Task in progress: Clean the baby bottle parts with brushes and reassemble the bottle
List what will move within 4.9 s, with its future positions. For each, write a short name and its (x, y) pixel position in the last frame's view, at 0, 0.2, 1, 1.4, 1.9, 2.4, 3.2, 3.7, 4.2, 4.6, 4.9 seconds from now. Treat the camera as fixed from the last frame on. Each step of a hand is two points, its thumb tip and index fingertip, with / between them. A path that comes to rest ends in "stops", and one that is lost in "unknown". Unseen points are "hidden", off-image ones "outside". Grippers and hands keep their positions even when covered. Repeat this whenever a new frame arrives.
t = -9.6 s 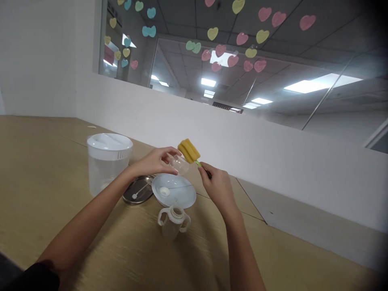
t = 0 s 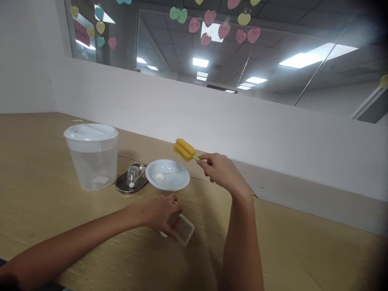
yellow sponge brush with green handle: (187, 150) (187, 150) (186, 154) (186, 156) (187, 157) (187, 156) (186, 159) (177, 163) (174, 167) (177, 160) (186, 160)
clear baby bottle with white handles: (179, 229) (176, 228) (165, 203) (165, 203) (165, 204) (161, 211) stops
clear silicone nipple: (172, 185) (172, 185) (172, 185) (172, 185) (172, 185) (172, 185) (173, 177) (168, 161) (165, 165) (165, 159) (137, 172)
left hand: (172, 239)/(181, 215) (169, 240)/(179, 215) (168, 208)/(171, 206) (170, 212)/(176, 211) (165, 212)/(178, 207) (164, 178)/(162, 176) (171, 180)/(174, 178) (169, 159)/(167, 158) (171, 156)/(158, 163) (163, 160)/(163, 156) (135, 170)/(136, 169)
right hand: (200, 160)/(195, 163) (200, 160)/(195, 163) (199, 162)/(194, 165) (200, 164)/(195, 168) (200, 164)/(197, 170) (201, 164)/(197, 169) (198, 165)/(195, 169) (187, 169)/(187, 176) (184, 171)/(184, 177) (189, 167)/(189, 177) (199, 166)/(196, 173)

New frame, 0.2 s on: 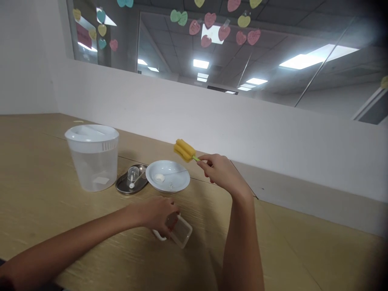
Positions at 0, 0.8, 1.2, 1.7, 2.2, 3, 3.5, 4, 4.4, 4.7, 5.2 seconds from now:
yellow sponge brush with green handle: (187, 151) (186, 154) (186, 157) (187, 157) (187, 156) (187, 160) (177, 164) (174, 167) (177, 161) (186, 161) (186, 162)
clear baby bottle with white handles: (176, 230) (165, 204) (166, 204) (166, 205) (161, 212) stops
clear silicone nipple: (172, 186) (172, 186) (172, 186) (172, 186) (172, 186) (173, 178) (169, 162) (166, 166) (166, 160) (138, 173) (139, 183)
left hand: (170, 241)/(180, 216) (168, 209)/(172, 207) (170, 213)/(176, 212) (165, 213)/(178, 208) (165, 179)/(163, 176) (172, 181)/(175, 179) (170, 160)/(167, 159) (171, 156)/(158, 163) (163, 160)/(163, 157) (135, 171)/(136, 169) (138, 182)/(138, 178)
right hand: (201, 160)/(196, 164) (200, 163)/(195, 166) (200, 164)/(195, 169) (200, 165)/(197, 171) (202, 165)/(197, 170) (199, 166)/(196, 170) (188, 170)/(188, 177) (185, 172)/(184, 177) (190, 168)/(190, 178) (199, 167)/(197, 173) (199, 170)/(198, 175)

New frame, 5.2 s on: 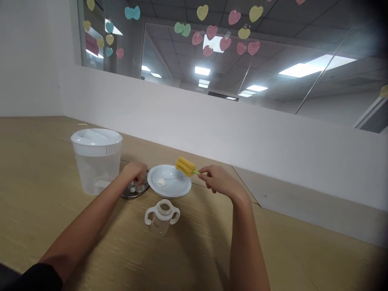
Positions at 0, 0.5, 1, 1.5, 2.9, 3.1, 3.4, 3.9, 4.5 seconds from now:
yellow sponge brush with green handle: (187, 167) (186, 169) (185, 166) (174, 167) (180, 164) (179, 164) (182, 164) (183, 162) (176, 155)
clear baby bottle with white handles: (161, 217) (161, 217) (161, 217) (161, 217) (161, 217) (161, 217) (161, 217) (159, 222) (165, 160)
white screw ring: (161, 182) (163, 171) (166, 159) (165, 161) (141, 186) stops
left hand: (139, 186)/(139, 182) (161, 187)/(159, 185) (168, 153)/(166, 158) (170, 173)/(179, 150) (146, 189)/(148, 180) unknown
right hand: (200, 175)/(199, 181) (199, 176)/(197, 180) (198, 174)/(195, 178) (186, 174)/(183, 176) (192, 170)/(188, 172) (193, 170)/(189, 172) (194, 170)/(190, 172) (196, 169)/(191, 172) (193, 166)/(189, 172)

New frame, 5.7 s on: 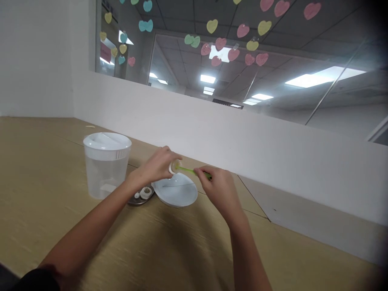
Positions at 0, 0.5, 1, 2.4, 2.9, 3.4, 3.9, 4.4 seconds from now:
yellow sponge brush with green handle: (178, 167) hidden (166, 167) (202, 185) (197, 193) (198, 194) (197, 207) (197, 207)
clear baby bottle with white handles: (171, 167) (173, 167) (177, 170) (178, 217) (174, 220) stops
left hand: (171, 171)/(181, 162) (174, 174)/(184, 161) (178, 178)/(185, 171) (183, 224)/(192, 206) (175, 227)/(187, 217) (177, 222)/(191, 203) (160, 177)/(156, 176) (156, 173)/(154, 172)
right hand: (197, 169)/(194, 179) (205, 169)/(204, 182) (216, 176)/(215, 186) (214, 182)/(215, 185) (201, 205)/(201, 210) (202, 203)/(203, 210) (192, 181)/(192, 182) (168, 190)/(172, 185)

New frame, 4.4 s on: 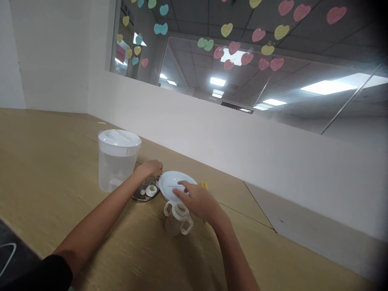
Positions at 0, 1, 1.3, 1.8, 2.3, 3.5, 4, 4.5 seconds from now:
clear baby bottle with white handles: (177, 219) (187, 182) (186, 171) (181, 176) (178, 191) (171, 218) stops
left hand: (163, 172)/(161, 172) (178, 188)/(191, 169) (176, 177)/(183, 163) (171, 176)/(177, 167) (167, 200)/(180, 188) (167, 185)/(173, 172) (162, 178)/(165, 170) (162, 180)/(159, 177)
right hand: (175, 190)/(178, 186) (192, 179)/(191, 167) (189, 171)/(193, 159) (181, 180)/(186, 170) (177, 193)/(176, 181) (170, 225)/(163, 204) (173, 213)/(171, 187) (193, 185)/(194, 181)

